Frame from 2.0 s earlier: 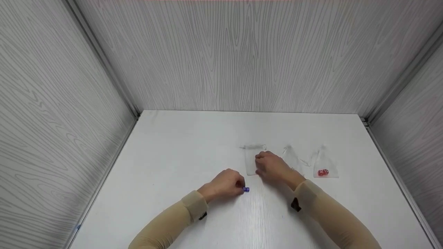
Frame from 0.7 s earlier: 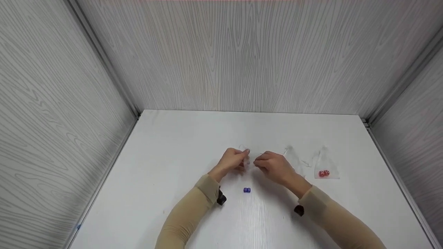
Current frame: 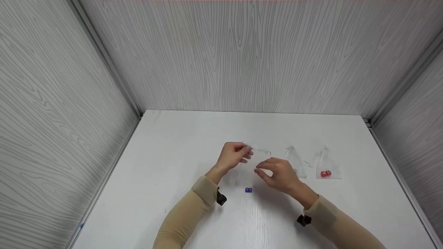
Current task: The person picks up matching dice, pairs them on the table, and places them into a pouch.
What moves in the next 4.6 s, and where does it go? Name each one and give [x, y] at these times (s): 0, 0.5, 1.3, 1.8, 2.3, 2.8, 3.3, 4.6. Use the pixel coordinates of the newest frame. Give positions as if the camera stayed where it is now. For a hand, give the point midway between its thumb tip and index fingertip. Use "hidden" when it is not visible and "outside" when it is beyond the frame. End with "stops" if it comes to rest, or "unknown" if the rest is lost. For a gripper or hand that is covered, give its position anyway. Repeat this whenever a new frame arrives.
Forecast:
sheer white drawstring pouch: [257, 158] [260, 159] [264, 158] [265, 158] [265, 161] [270, 165] stops
small blue die: [247, 190] [247, 190] [247, 190] [247, 190] [247, 190] [247, 190] [247, 189] [261, 160]
left hand: [248, 146] [252, 147] [261, 150] [255, 152] [255, 157] [250, 169] [246, 186] [259, 157]
right hand: [253, 166] [268, 152] [265, 150] [270, 151] [267, 156] [275, 157] [276, 158] [273, 160]

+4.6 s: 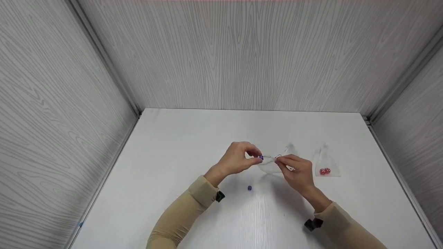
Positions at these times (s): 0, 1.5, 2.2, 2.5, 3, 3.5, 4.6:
small blue die: [260, 158] [278, 175] [278, 175] [276, 177] [274, 180] [275, 174] [263, 177]
small blue die: [249, 187] [249, 187] [258, 176] [266, 157] [273, 176] [271, 172] [260, 176]
left hand: [258, 155] [249, 185] [256, 174] [263, 156] [265, 151] [258, 154] [255, 154]

